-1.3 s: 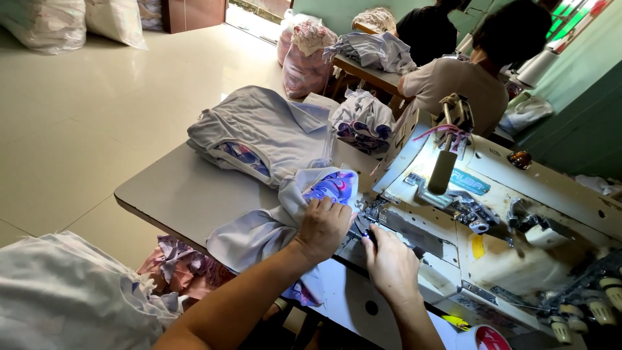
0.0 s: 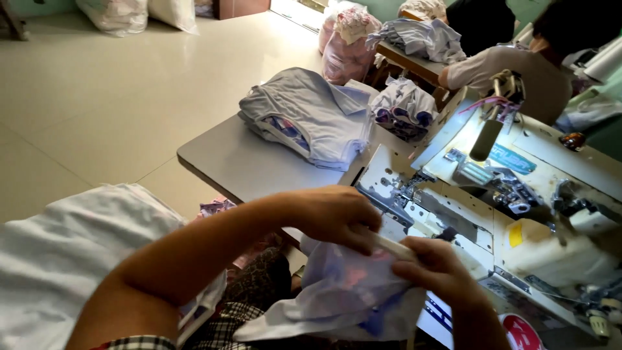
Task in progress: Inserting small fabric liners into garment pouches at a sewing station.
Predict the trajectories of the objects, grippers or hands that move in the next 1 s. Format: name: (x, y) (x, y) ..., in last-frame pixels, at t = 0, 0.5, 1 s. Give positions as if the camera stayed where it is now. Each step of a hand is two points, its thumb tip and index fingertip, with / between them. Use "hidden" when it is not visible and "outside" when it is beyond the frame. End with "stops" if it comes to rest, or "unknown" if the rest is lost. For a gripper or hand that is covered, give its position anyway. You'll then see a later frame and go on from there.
light blue garment with rainbow print: (345, 292) (329, 253) (291, 253)
left hand: (373, 250)/(359, 244) (282, 185)/(300, 173) (84, 94)/(124, 99)
right hand: (401, 265)/(389, 262) (437, 272)/(430, 272) (353, 210)/(375, 219)

